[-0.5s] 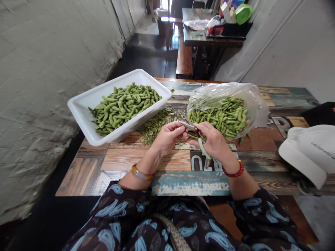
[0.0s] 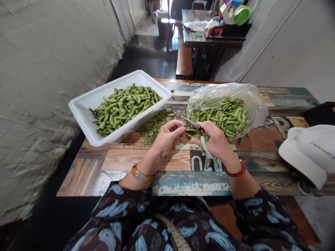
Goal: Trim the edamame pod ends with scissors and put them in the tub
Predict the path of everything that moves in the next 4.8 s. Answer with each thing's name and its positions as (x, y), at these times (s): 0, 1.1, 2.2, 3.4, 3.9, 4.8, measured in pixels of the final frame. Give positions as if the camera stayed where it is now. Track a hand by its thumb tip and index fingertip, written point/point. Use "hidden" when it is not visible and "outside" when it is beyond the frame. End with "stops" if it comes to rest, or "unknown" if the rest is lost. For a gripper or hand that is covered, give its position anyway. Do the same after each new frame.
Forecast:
right hand: (192, 139)/(193, 125) (196, 134)/(197, 123) (191, 142)/(191, 127) stops

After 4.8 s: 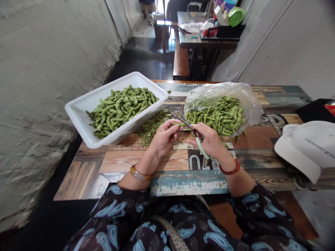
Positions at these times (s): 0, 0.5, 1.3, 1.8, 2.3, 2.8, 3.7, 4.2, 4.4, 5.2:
scissors with pale green handles: (195, 133) (207, 130) (199, 131) (196, 132) (196, 133) (201, 131) (195, 132) (203, 129) (206, 127) (204, 129)
handful of green edamame pods: (177, 126) (179, 129) (177, 128) (175, 129) (175, 129) (172, 126) (173, 130) (162, 127) (169, 127) (181, 127)
left hand: (181, 126)/(179, 124) (187, 128)/(187, 129) (186, 126)/(186, 126) (187, 129)/(189, 129) (186, 129)/(189, 129) (184, 126)/(182, 125) (188, 128)/(185, 129) (168, 116)/(167, 118) (174, 118)/(176, 123) (186, 122)/(185, 127)
right hand: (186, 142)/(188, 129) (196, 129)/(198, 118) (190, 139)/(191, 124) (189, 142)/(188, 126) (190, 142)/(188, 129) (191, 135)/(193, 124) (187, 141)/(188, 127) (193, 132)/(195, 122) (196, 129)/(199, 119) (194, 131)/(196, 121)

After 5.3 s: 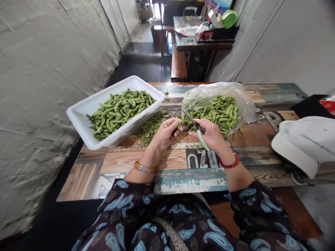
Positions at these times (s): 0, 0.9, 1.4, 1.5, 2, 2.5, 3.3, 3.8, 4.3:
scissors with pale green handles: (197, 128) (194, 131) (197, 130) (195, 129) (193, 129) (193, 131) (213, 120) (210, 121) (201, 127)
handful of green edamame pods: (177, 128) (173, 126) (174, 128) (175, 126) (172, 125) (172, 126) (188, 132) (181, 126) (176, 129)
left hand: (182, 121)/(181, 124) (185, 125)/(185, 127) (179, 123)/(176, 121) (181, 123)/(178, 122) (185, 125)/(180, 124) (185, 125)/(180, 126) (196, 134)/(195, 134) (192, 128)/(189, 127) (182, 123)/(179, 122)
right hand: (189, 132)/(191, 122) (187, 139)/(187, 128) (188, 134)/(189, 123) (187, 137)/(188, 124) (187, 137)/(186, 124) (186, 138)/(185, 128) (203, 119)/(205, 110) (201, 119)/(202, 111) (191, 132)/(193, 119)

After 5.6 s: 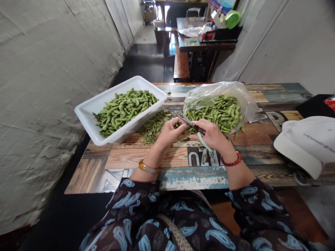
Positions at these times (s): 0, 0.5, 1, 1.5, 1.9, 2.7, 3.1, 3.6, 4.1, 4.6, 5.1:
left hand: (187, 125)/(186, 128) (188, 126)/(189, 126) (189, 127)/(191, 127) (189, 127)/(186, 128) (180, 120)/(178, 118) (185, 122)/(182, 121) (186, 122)/(183, 123) (185, 122)/(182, 121) (186, 122)/(182, 122) (187, 121)/(183, 123) (180, 121)/(176, 122)
right hand: (189, 137)/(189, 126) (189, 139)/(188, 126) (190, 139)/(189, 128) (190, 137)/(189, 128) (189, 133)/(191, 123) (188, 137)/(188, 123) (187, 136)/(187, 125) (187, 136)/(188, 124) (187, 136)/(188, 124) (185, 135)/(186, 125) (192, 126)/(193, 118)

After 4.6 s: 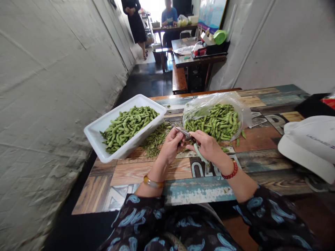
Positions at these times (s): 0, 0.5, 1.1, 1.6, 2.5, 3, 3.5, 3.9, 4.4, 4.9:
scissors with pale green handles: (193, 141) (203, 137) (201, 138) (196, 138) (194, 140) (196, 137) (194, 139) (194, 140) (205, 134) (202, 137)
handful of green edamame pods: (180, 139) (173, 139) (179, 137) (174, 136) (175, 137) (173, 139) (174, 140) (173, 138) (177, 144) (187, 146)
left hand: (186, 133)/(183, 135) (180, 133)/(177, 134) (184, 138)/(182, 138) (183, 134)/(183, 131) (186, 136)/(184, 135) (179, 131)/(173, 133) (185, 134)/(179, 136) (182, 133)/(177, 133) (184, 134)/(181, 137) (192, 149)/(191, 148)
right hand: (187, 147)/(186, 136) (193, 137)/(193, 129) (192, 138)/(192, 128) (189, 145)/(190, 131) (188, 147)/(186, 136) (189, 144)/(190, 131) (187, 148)/(187, 134) (187, 147)/(187, 135) (195, 135)/(196, 125) (192, 138)/(193, 128)

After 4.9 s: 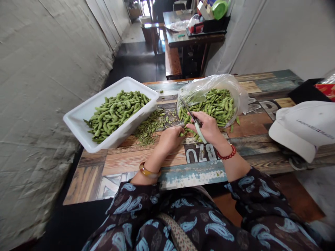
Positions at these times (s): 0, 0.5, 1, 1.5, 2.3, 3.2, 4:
scissors with pale green handles: (196, 123) (195, 123) (189, 125) (189, 125) (190, 125) (189, 127) (203, 118)
handful of green edamame pods: (180, 134) (170, 127) (167, 124) (169, 125) (166, 126) (169, 127) (121, 97)
left hand: (186, 136)/(184, 136) (177, 120)/(177, 121) (179, 121)/(176, 121) (181, 123)/(178, 123) (171, 118)/(168, 118) (175, 119)/(171, 120) (128, 91)/(123, 90)
right hand: (186, 125)/(187, 114) (185, 126)/(186, 116) (183, 134)/(181, 120) (183, 134)/(181, 121) (181, 134)/(182, 120) (181, 134)/(181, 122) (192, 117)/(193, 109)

